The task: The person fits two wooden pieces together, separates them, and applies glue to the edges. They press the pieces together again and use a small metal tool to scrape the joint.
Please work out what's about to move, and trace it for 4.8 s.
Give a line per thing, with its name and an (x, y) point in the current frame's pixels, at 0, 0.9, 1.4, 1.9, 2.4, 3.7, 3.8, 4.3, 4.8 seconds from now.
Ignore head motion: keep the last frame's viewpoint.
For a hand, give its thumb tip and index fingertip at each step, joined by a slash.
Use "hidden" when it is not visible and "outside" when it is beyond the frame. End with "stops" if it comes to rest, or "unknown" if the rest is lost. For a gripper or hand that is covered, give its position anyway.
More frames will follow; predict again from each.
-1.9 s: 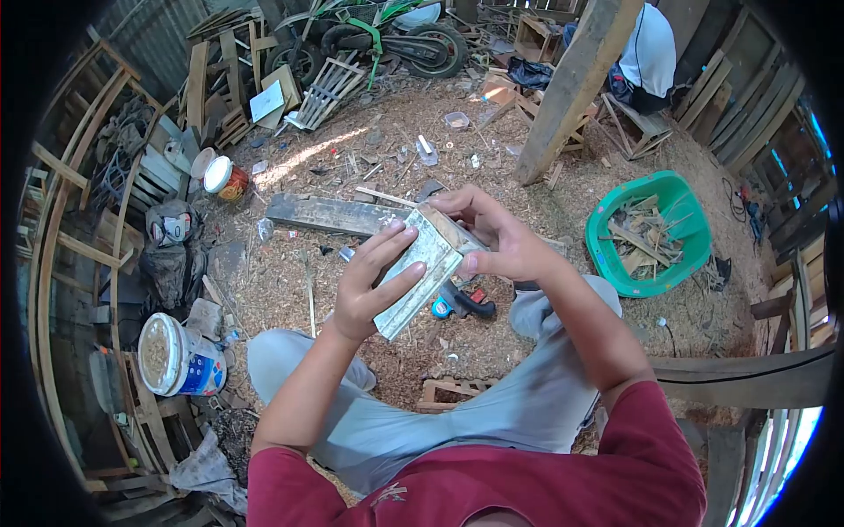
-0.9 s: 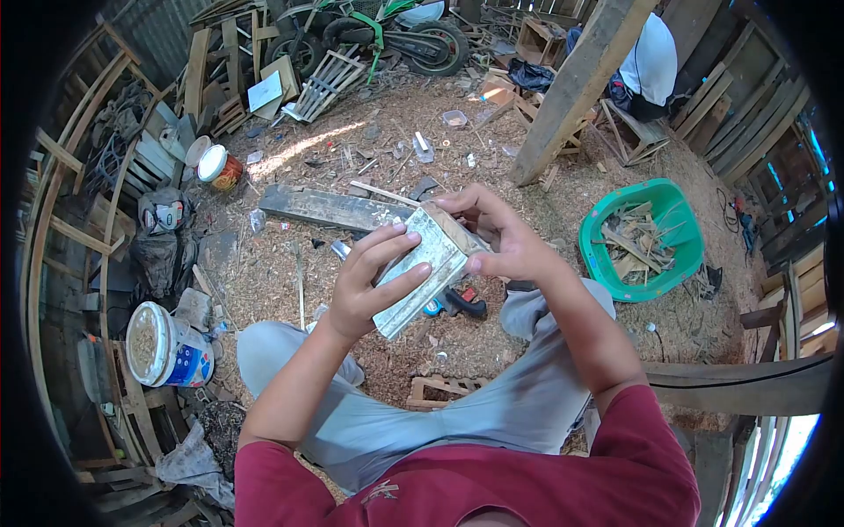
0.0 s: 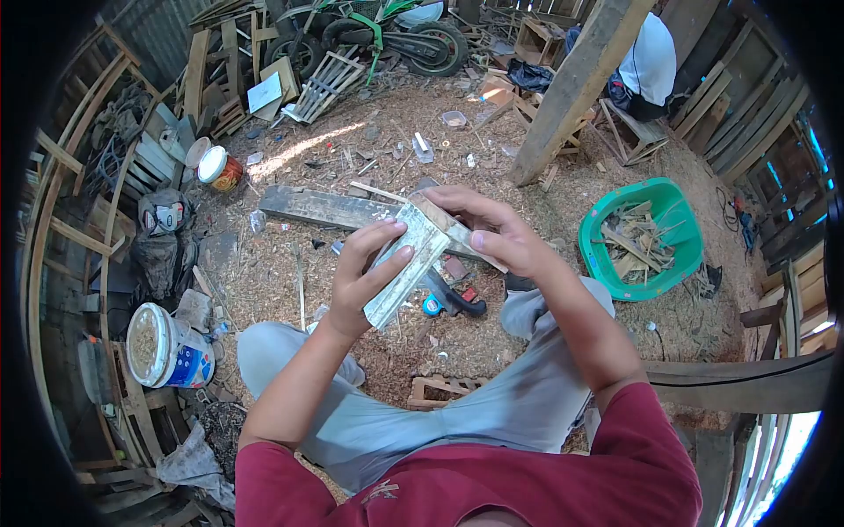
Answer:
small weathered white wooden board: (458, 233) (454, 239) (447, 249) (443, 255) (438, 256) (442, 247) (438, 250) (425, 259) (429, 275)
left hand: (411, 276)/(415, 250) (399, 261)/(400, 236) (415, 268)/(406, 226) (427, 302)/(400, 212) (443, 324)/(405, 211) (439, 304)/(423, 213) (436, 304)/(425, 214) (440, 317)/(378, 200) (434, 336)/(397, 216)
right hand: (471, 241)/(431, 198) (455, 239)/(435, 204) (444, 246)/(436, 205) (436, 246)/(436, 208) (435, 249)/(438, 211) (433, 224)/(423, 216) (433, 224)/(420, 217) (417, 246)/(407, 221) (423, 270)/(415, 228)

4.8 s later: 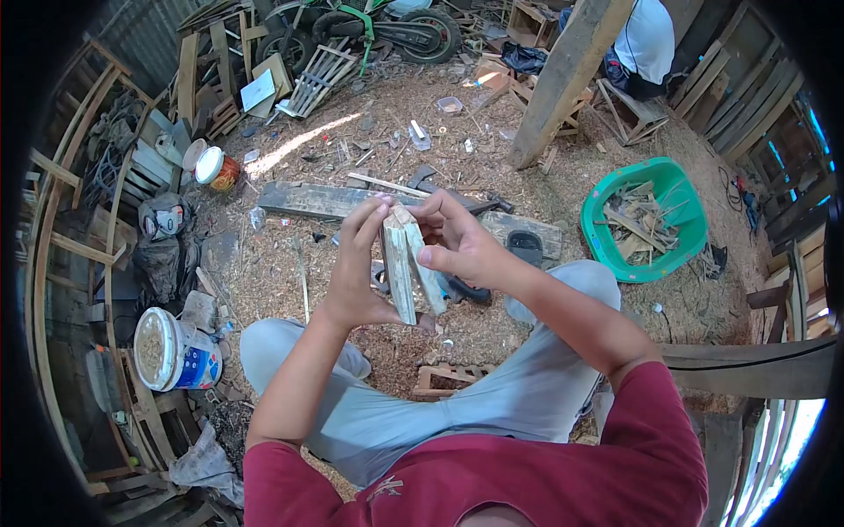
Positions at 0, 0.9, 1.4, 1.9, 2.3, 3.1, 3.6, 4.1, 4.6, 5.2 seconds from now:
small weathered white wooden board: (398, 267) (395, 265) (393, 263) (381, 255) (379, 250) (378, 243) (381, 247) (382, 252) (377, 254) (370, 241)
small weathered white wooden board: (425, 262) (435, 235) (433, 235) (432, 235) (426, 232) (425, 230) (429, 230) (428, 233) (436, 232) (443, 220)
right hand: (418, 258)/(409, 215) (433, 241)/(416, 197) (432, 239)/(413, 198) (431, 250)/(405, 190) (427, 250)/(403, 190) (425, 243)/(407, 184) (426, 245)/(406, 187) (429, 252)/(406, 190) (438, 248)/(409, 191) (447, 239)/(418, 187)

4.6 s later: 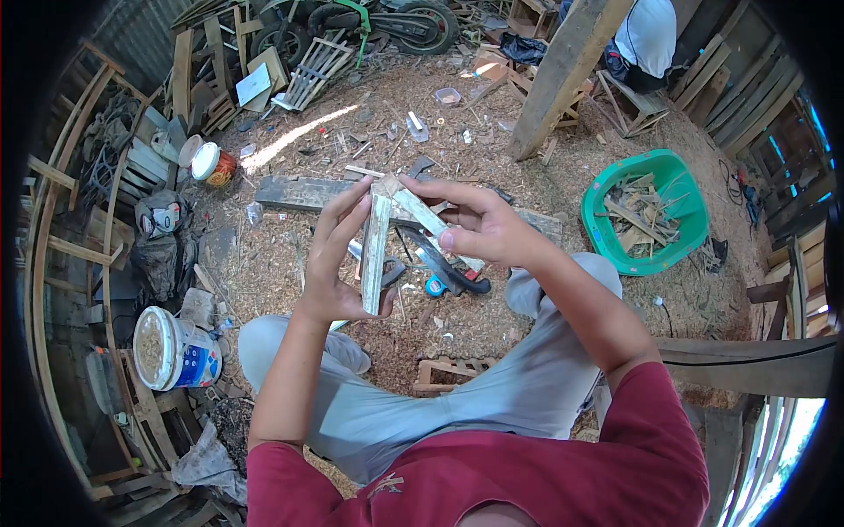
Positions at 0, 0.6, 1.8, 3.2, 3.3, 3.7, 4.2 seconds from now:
small weathered white wooden board: (374, 250) (367, 237) (408, 251) (392, 233) (393, 234) (396, 234) (351, 206)
small weathered white wooden board: (435, 227) (442, 214) (458, 228) (488, 206) (490, 210) (498, 215) (494, 216)
left hand: (403, 293)/(375, 198) (373, 262)/(385, 207) (413, 299)/(435, 301) (404, 274)/(422, 264) (395, 266)/(416, 265) (401, 271)/(422, 261) (359, 222)/(345, 191)
right hand: (438, 244)/(407, 184) (447, 234)/(416, 180) (465, 281)/(442, 194) (499, 170)/(455, 167) (510, 161)/(457, 170) (534, 157)/(463, 178) (521, 161)/(466, 166)

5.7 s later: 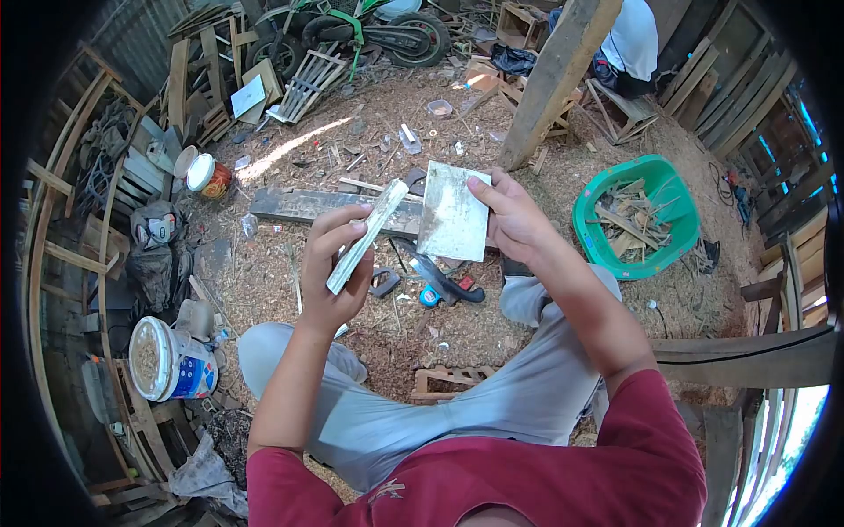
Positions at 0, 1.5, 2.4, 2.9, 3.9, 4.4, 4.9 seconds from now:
small weathered white wooden board: (368, 236) (384, 254) (413, 268) (416, 270) (412, 274) (408, 277) (416, 275)
small weathered white wooden board: (455, 212) (447, 243) (465, 235) (465, 242) (458, 246) (469, 254) (478, 252)
left hand: (366, 245)/(360, 225) (395, 266)/(389, 239) (414, 293)/(431, 278) (415, 295)/(434, 290) (411, 299)/(434, 287) (412, 299)/(425, 297) (419, 298)/(430, 297)
right hand: (472, 174)/(466, 174) (474, 299)/(440, 196) (468, 275)/(438, 184) (474, 297)/(438, 192) (468, 293)/(437, 204) (459, 307)/(440, 211) (464, 305)/(447, 208)

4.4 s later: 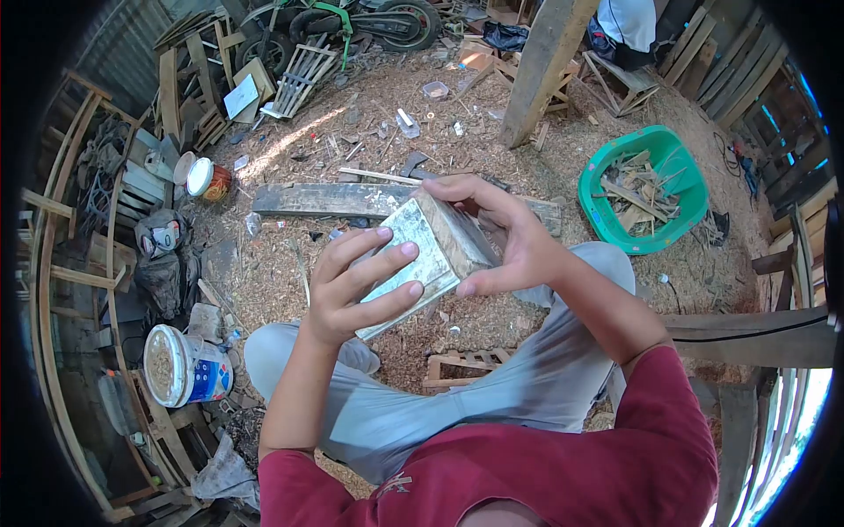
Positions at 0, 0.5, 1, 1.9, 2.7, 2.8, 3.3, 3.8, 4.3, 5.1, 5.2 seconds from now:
small weathered white wooden board: (402, 266) (411, 263) (406, 265) (395, 255) (395, 242) (397, 241) (400, 239) (400, 238) (399, 236) (395, 245) (393, 251)
left hand: (409, 288)/(420, 286) (417, 287)/(426, 285) (410, 290)/(423, 287) (404, 270)/(408, 241) (402, 257)/(406, 225) (401, 256)/(407, 225) (407, 256)/(410, 222) (406, 254)/(410, 221) (404, 252)/(407, 218) (401, 257)/(405, 225) (402, 261)/(404, 231)
right hand: (457, 295)/(431, 194) (462, 292)/(437, 190) (461, 300)/(432, 191) (439, 231)/(433, 210) (442, 195)/(431, 212) (442, 195)/(430, 211) (449, 192)/(426, 211) (443, 191)/(426, 212) (446, 193)/(429, 209) (441, 198)/(430, 201) (443, 207)/(434, 200)

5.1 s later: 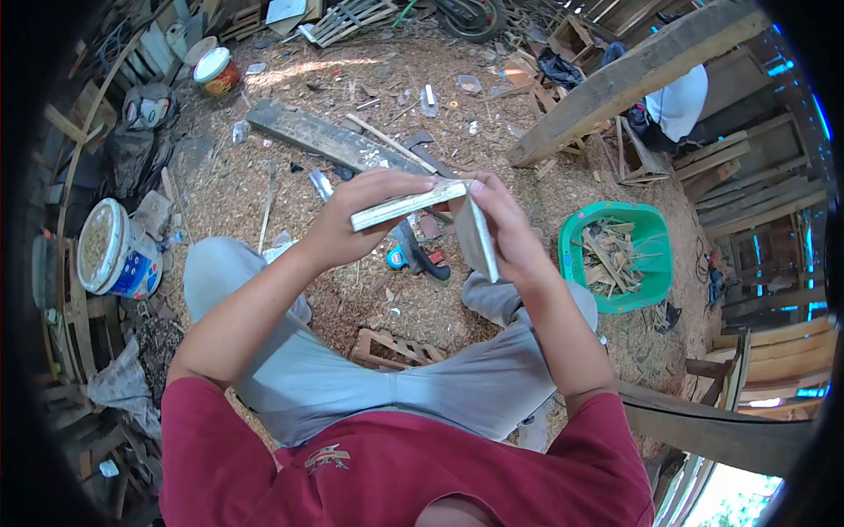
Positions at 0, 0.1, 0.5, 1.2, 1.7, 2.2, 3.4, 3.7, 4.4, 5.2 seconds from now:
small weathered white wooden board: (409, 203) (408, 208) (410, 212) (416, 212) (419, 217) (416, 217) (405, 217) (404, 216) (410, 220) (409, 240)
small weathered white wooden board: (475, 233) (474, 235) (477, 226) (485, 229) (483, 231) (483, 230) (470, 223) (469, 222) (461, 226) (456, 231)
left hand: (408, 217)/(430, 188) (411, 221)/(430, 193) (409, 238)/(435, 206) (417, 242)/(436, 213) (416, 243)/(437, 216) (418, 244)/(437, 217) (408, 238)/(423, 213) (405, 238)/(423, 211) (400, 240)/(429, 218) (400, 261)/(430, 244)
right hand: (471, 179)/(453, 178) (473, 187)/(459, 178) (472, 209)/(466, 178) (478, 219)/(471, 175) (474, 221)/(469, 176) (470, 220)/(473, 180) (462, 221)/(463, 181) (460, 214)/(462, 192) (465, 200)/(457, 199) (464, 211)/(465, 217)

